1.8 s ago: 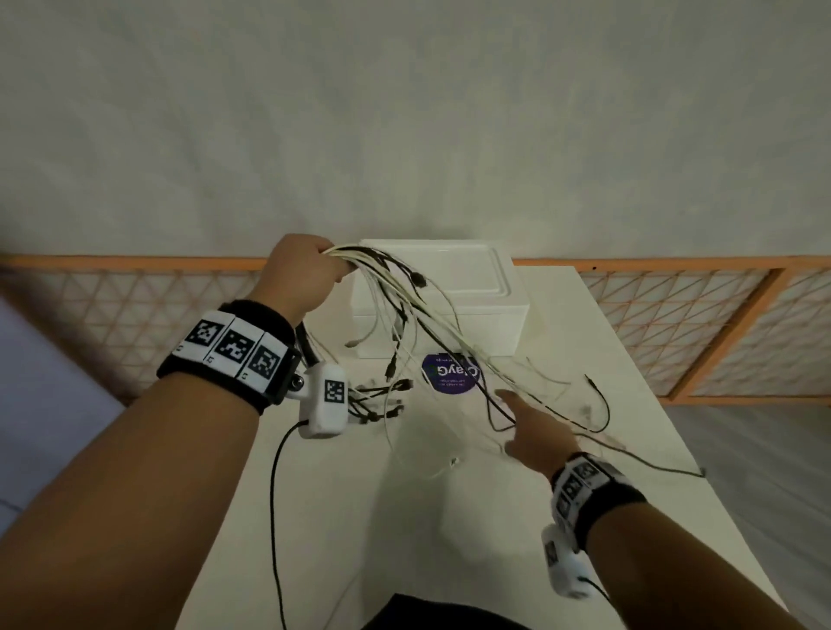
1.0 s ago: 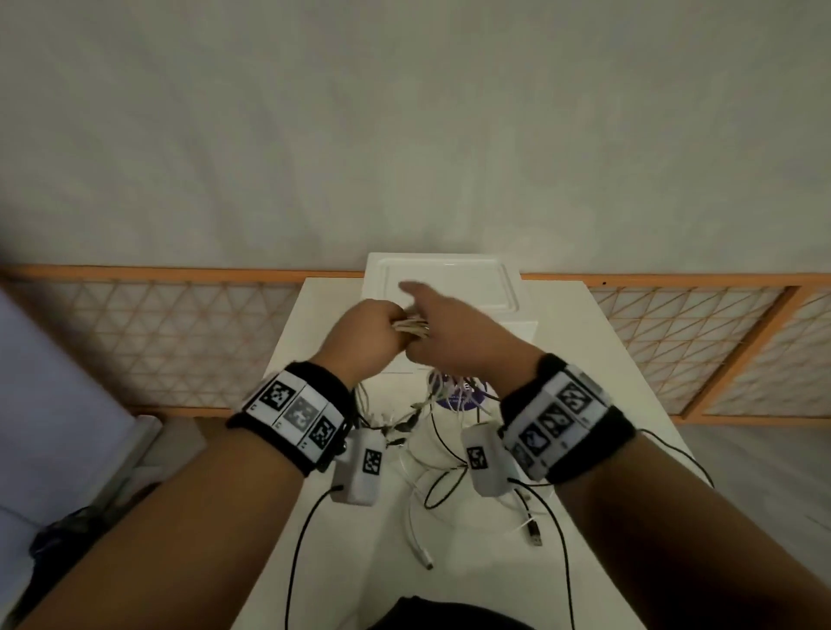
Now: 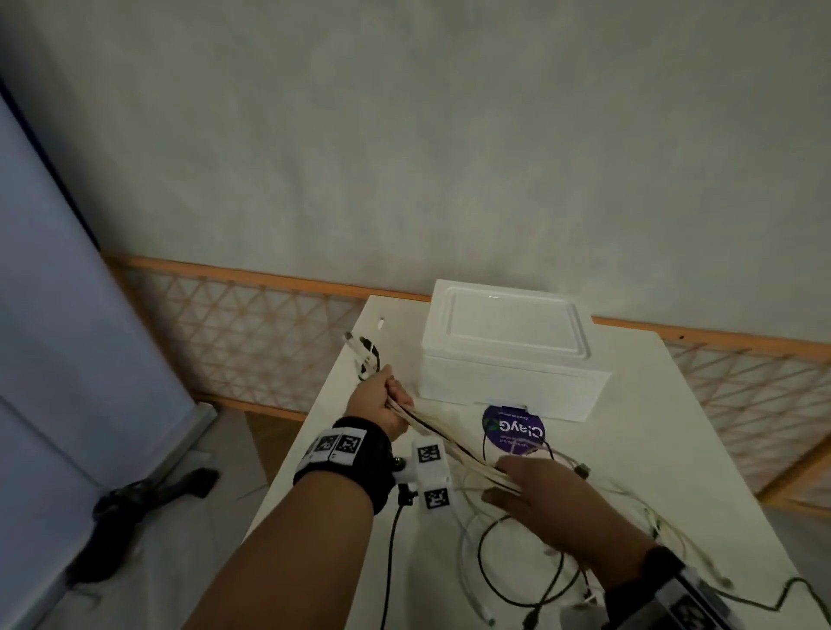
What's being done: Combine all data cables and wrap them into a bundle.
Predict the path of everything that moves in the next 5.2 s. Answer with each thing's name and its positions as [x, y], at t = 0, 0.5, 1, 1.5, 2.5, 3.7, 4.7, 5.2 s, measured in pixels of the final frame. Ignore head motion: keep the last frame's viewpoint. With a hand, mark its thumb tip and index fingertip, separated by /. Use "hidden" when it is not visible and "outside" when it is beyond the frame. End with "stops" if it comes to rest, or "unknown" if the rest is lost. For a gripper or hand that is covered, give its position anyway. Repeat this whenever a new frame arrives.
bunch of black and white data cables: [454, 446] [474, 455] [440, 410] [421, 444] [470, 467] [454, 514] [458, 517] [460, 525]
left hand: [395, 368]/[389, 378] [374, 361]/[384, 380] [421, 360]/[429, 377] [402, 388]/[395, 398] [355, 392]/[360, 418] [471, 455]/[466, 452] [471, 463]/[475, 458] [479, 472]/[475, 460]
right hand: [473, 494]/[483, 481] [525, 513]/[521, 493] [437, 416]/[447, 417] [425, 465]/[434, 453] [568, 531]/[557, 461] [436, 383]/[419, 388] [417, 393]/[425, 404] [422, 411]/[406, 407]

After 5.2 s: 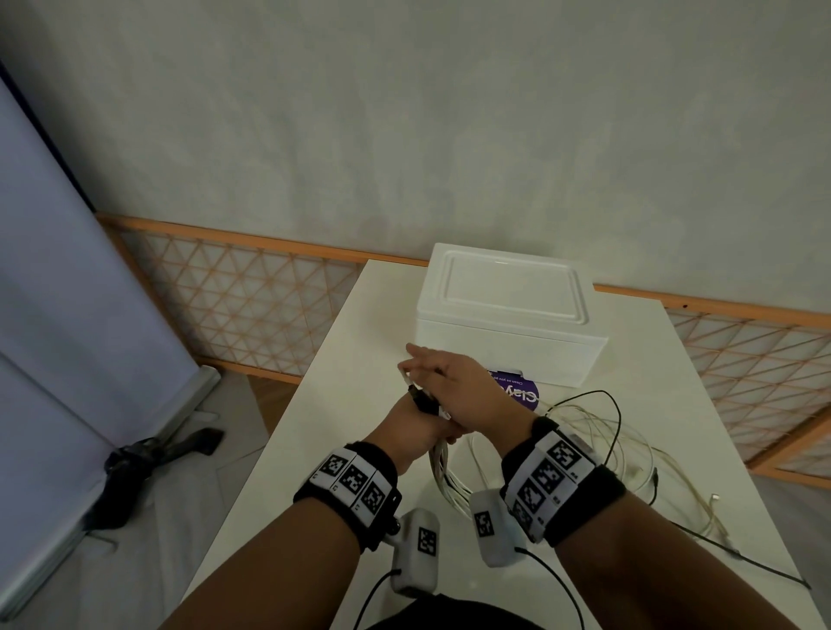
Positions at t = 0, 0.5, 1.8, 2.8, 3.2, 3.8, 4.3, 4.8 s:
bunch of black and white data cables: [447, 481] [448, 480] [451, 484] [450, 487] [449, 479] [450, 480] [453, 477] [461, 464]
left hand: [468, 431]/[463, 419] [469, 434]/[470, 432] [452, 394]/[461, 386] [449, 415]/[460, 413] [465, 416]/[458, 404] [447, 420]/[461, 414] [456, 393]/[459, 402] [443, 352]/[437, 376]
right hand: [412, 372]/[396, 368] [406, 359]/[394, 358] [401, 392]/[401, 355] [397, 393]/[403, 387] [480, 325]/[456, 308] [402, 396]/[416, 398] [401, 401]/[417, 364] [407, 395]/[413, 375]

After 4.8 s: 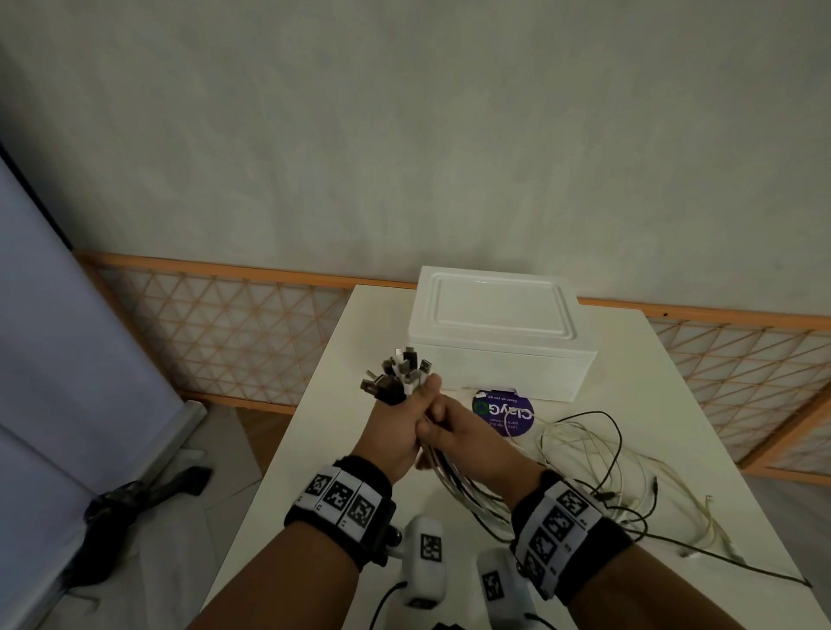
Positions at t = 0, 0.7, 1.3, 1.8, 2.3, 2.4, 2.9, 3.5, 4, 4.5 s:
bunch of black and white data cables: [465, 491] [418, 415] [411, 421] [414, 424] [406, 429] [408, 428] [574, 451] [574, 452] [442, 406] [464, 412]
left hand: [440, 379]/[436, 403] [414, 387]/[411, 360] [421, 376]/[428, 377] [409, 370]/[418, 394] [394, 380]/[387, 402] [394, 373]/[386, 399] [422, 463]/[440, 415] [436, 431]/[435, 417] [371, 387]/[367, 396] [364, 405]/[361, 414]
right hand: [407, 424]/[410, 403] [415, 423]/[437, 440] [417, 430]/[420, 416] [407, 427]/[419, 410] [395, 440]/[411, 453] [404, 436]/[418, 455] [422, 429]/[420, 431] [443, 432]/[443, 428] [478, 428]/[486, 424] [560, 454]/[568, 419]

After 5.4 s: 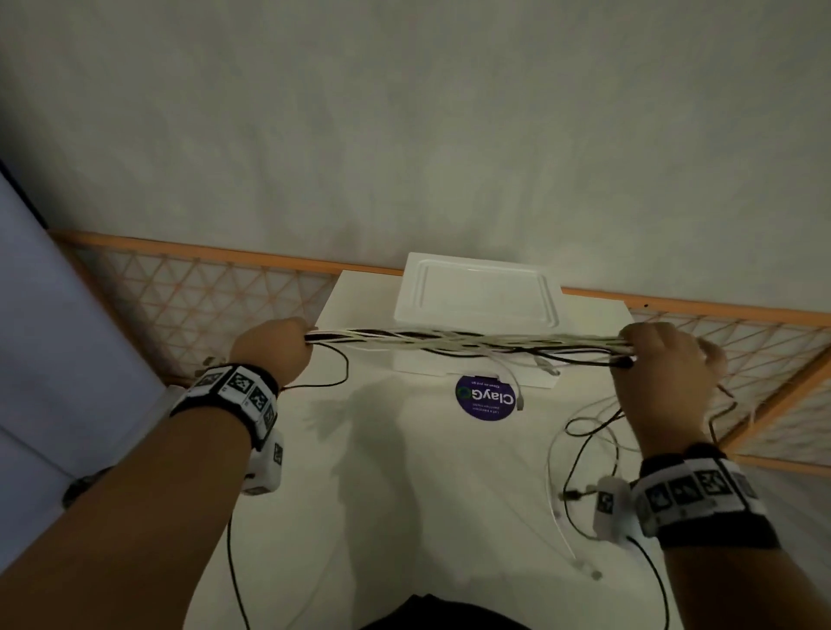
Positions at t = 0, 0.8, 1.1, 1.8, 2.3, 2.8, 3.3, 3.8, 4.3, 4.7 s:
bunch of black and white data cables: [461, 343] [424, 401] [428, 405] [444, 396] [402, 373] [436, 407] [438, 379] [420, 372] [407, 361] [413, 341]
left hand: [306, 331]/[306, 343] [392, 383]/[388, 382] [377, 383]/[377, 380] [294, 367]/[293, 379] [380, 356]/[374, 368] [360, 356]/[357, 365] [328, 334]/[329, 348] [300, 313]/[303, 323] [257, 271]/[264, 280] [319, 269]/[324, 279]
right hand: [634, 354]/[629, 346] [423, 413]/[436, 414] [449, 426]/[455, 421] [575, 444]/[584, 402] [417, 384]/[413, 367] [478, 450]/[475, 441] [528, 428]/[528, 406] [510, 464]/[519, 404] [554, 451]/[554, 421] [535, 404]/[538, 391]

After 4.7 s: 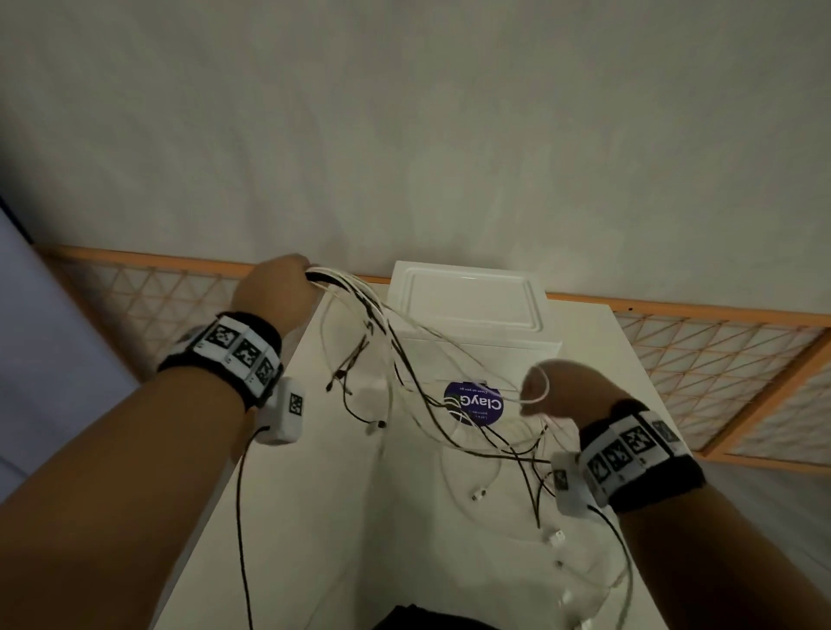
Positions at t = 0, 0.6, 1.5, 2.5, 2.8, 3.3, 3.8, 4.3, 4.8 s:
bunch of black and white data cables: [396, 348] [404, 345] [411, 374] [438, 347] [416, 324] [410, 275] [412, 271] [391, 275] [416, 266]
left hand: [302, 279]/[307, 288] [321, 301]/[324, 314] [414, 410]/[429, 342] [417, 325]/[396, 339] [358, 265]/[352, 275] [341, 185]/[306, 196] [343, 171]/[317, 174] [302, 182]/[278, 194] [379, 214]/[361, 229]
right hand: [518, 408]/[521, 395] [510, 460]/[523, 460] [412, 367]/[412, 351] [464, 409]/[449, 377] [485, 434]/[472, 458] [503, 434]/[508, 431] [526, 464]/[542, 427] [578, 497]/[604, 462] [444, 287]/[498, 226]

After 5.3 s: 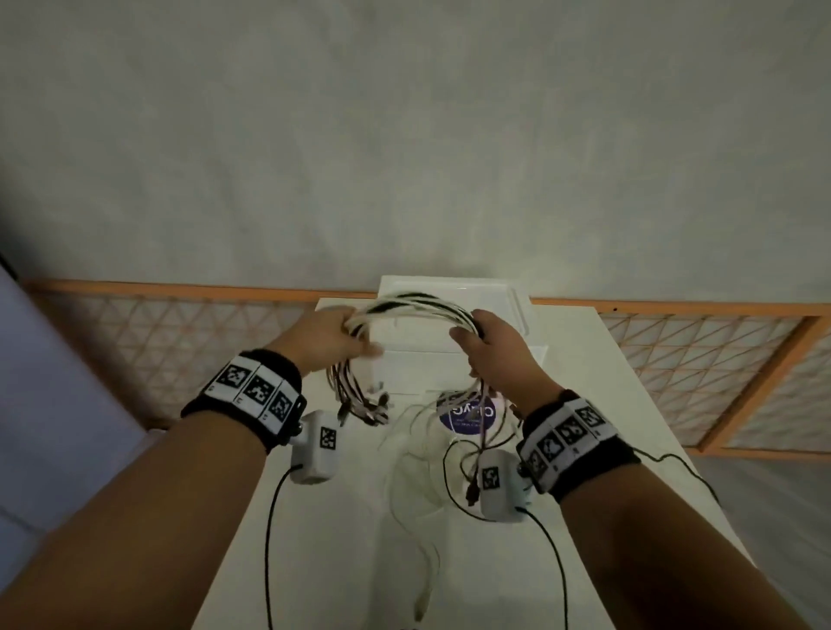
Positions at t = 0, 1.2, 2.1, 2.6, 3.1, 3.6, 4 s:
bunch of black and white data cables: [418, 304] [422, 283] [411, 319] [425, 324] [426, 305] [422, 332] [375, 308]
left hand: [383, 356]/[363, 347] [372, 217]/[363, 217] [344, 246]/[330, 269] [331, 265]/[320, 285] [392, 262]/[381, 282] [352, 295]/[346, 307] [306, 281]/[300, 293]
right hand: [453, 329]/[461, 341] [539, 497]/[539, 484] [523, 463]/[515, 458] [569, 490]/[581, 432] [429, 336]/[405, 357] [513, 473]/[532, 400] [620, 493]/[629, 460]

